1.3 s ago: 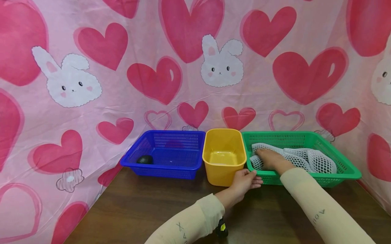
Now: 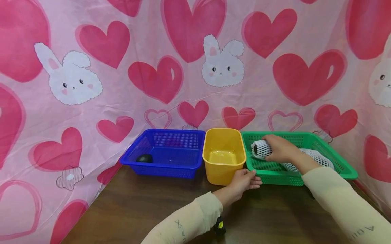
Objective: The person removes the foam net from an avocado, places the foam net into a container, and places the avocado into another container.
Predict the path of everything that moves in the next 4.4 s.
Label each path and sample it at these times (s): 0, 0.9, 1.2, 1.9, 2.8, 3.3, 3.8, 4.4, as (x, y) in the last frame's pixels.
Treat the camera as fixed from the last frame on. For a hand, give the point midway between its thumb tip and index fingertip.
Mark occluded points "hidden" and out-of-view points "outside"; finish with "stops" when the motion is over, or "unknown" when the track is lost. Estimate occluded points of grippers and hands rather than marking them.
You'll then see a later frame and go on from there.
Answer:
dark green avocado: (263, 149) (263, 149) (259, 153) (244, 175) (229, 194) stops
white foam net: (262, 149) (263, 149) (259, 153) (244, 175) (229, 194) (227, 195) (229, 195) (231, 196)
left hand: (257, 175) (246, 178) (235, 176) (216, 176) (212, 189) (213, 196) (218, 194) (219, 193)
right hand: (265, 151) (264, 152) (260, 157) (244, 178) (228, 198) (226, 199) (230, 198) (236, 200)

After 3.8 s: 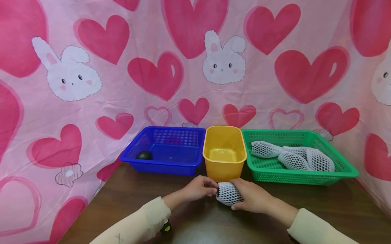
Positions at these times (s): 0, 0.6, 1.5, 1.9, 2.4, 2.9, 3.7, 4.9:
dark green avocado: (229, 193) (231, 194) (229, 193) (228, 193) (223, 192) (220, 192) (217, 191) (209, 185)
white foam net: (230, 193) (232, 194) (232, 193) (232, 194) (232, 194) (232, 195) (231, 196) (242, 184)
left hand: (218, 192) (220, 191) (226, 195) (225, 196) (222, 194) (218, 193) (219, 195) (208, 188)
right hand: (230, 196) (237, 198) (235, 198) (236, 200) (238, 200) (238, 201) (237, 204) (250, 190)

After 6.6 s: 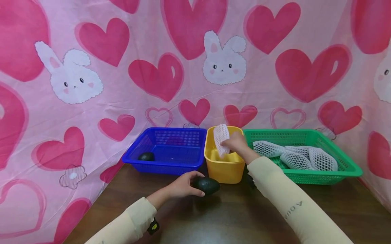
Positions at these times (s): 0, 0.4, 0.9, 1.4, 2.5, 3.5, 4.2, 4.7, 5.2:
dark green avocado: (206, 186) (205, 186) (206, 186) (205, 186) (205, 187) (201, 182) (187, 165) (177, 154) (170, 149)
white foam net: (222, 140) (220, 142) (220, 144) hidden (214, 148) (217, 151) stops
left hand: (205, 188) (204, 188) (205, 188) (204, 189) (204, 189) (200, 184) (185, 166) (174, 156) (167, 151)

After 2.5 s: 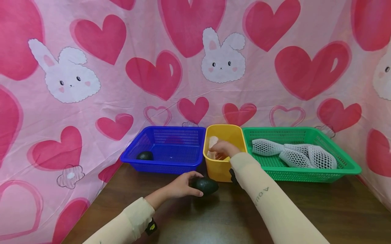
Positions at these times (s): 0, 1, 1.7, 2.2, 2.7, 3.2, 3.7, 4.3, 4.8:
dark green avocado: (204, 186) (201, 181) (186, 164) (175, 153) (168, 148) (167, 148) stops
left hand: (203, 188) (199, 183) (184, 165) (173, 156) (166, 150) stops
right hand: (212, 151) (216, 145) (212, 135) (199, 142) (195, 163) (196, 170) (193, 167) stops

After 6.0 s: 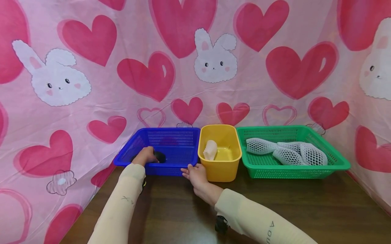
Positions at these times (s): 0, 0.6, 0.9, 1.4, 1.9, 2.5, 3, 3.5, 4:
left hand: (155, 161) (155, 161) (154, 161) (155, 156) (160, 153) (171, 151) (191, 153) (216, 163) (234, 171)
right hand: (189, 166) (189, 166) (189, 166) (190, 169) (192, 172) (208, 159) (229, 150) (253, 142) (271, 139)

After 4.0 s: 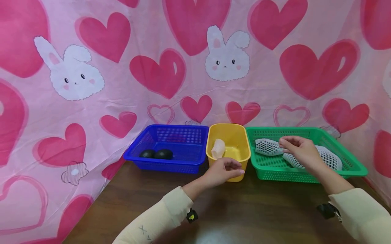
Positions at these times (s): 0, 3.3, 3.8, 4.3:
avocado in white foam net: (296, 161) hidden (294, 152) (297, 146)
left hand: (243, 171) (263, 169) stops

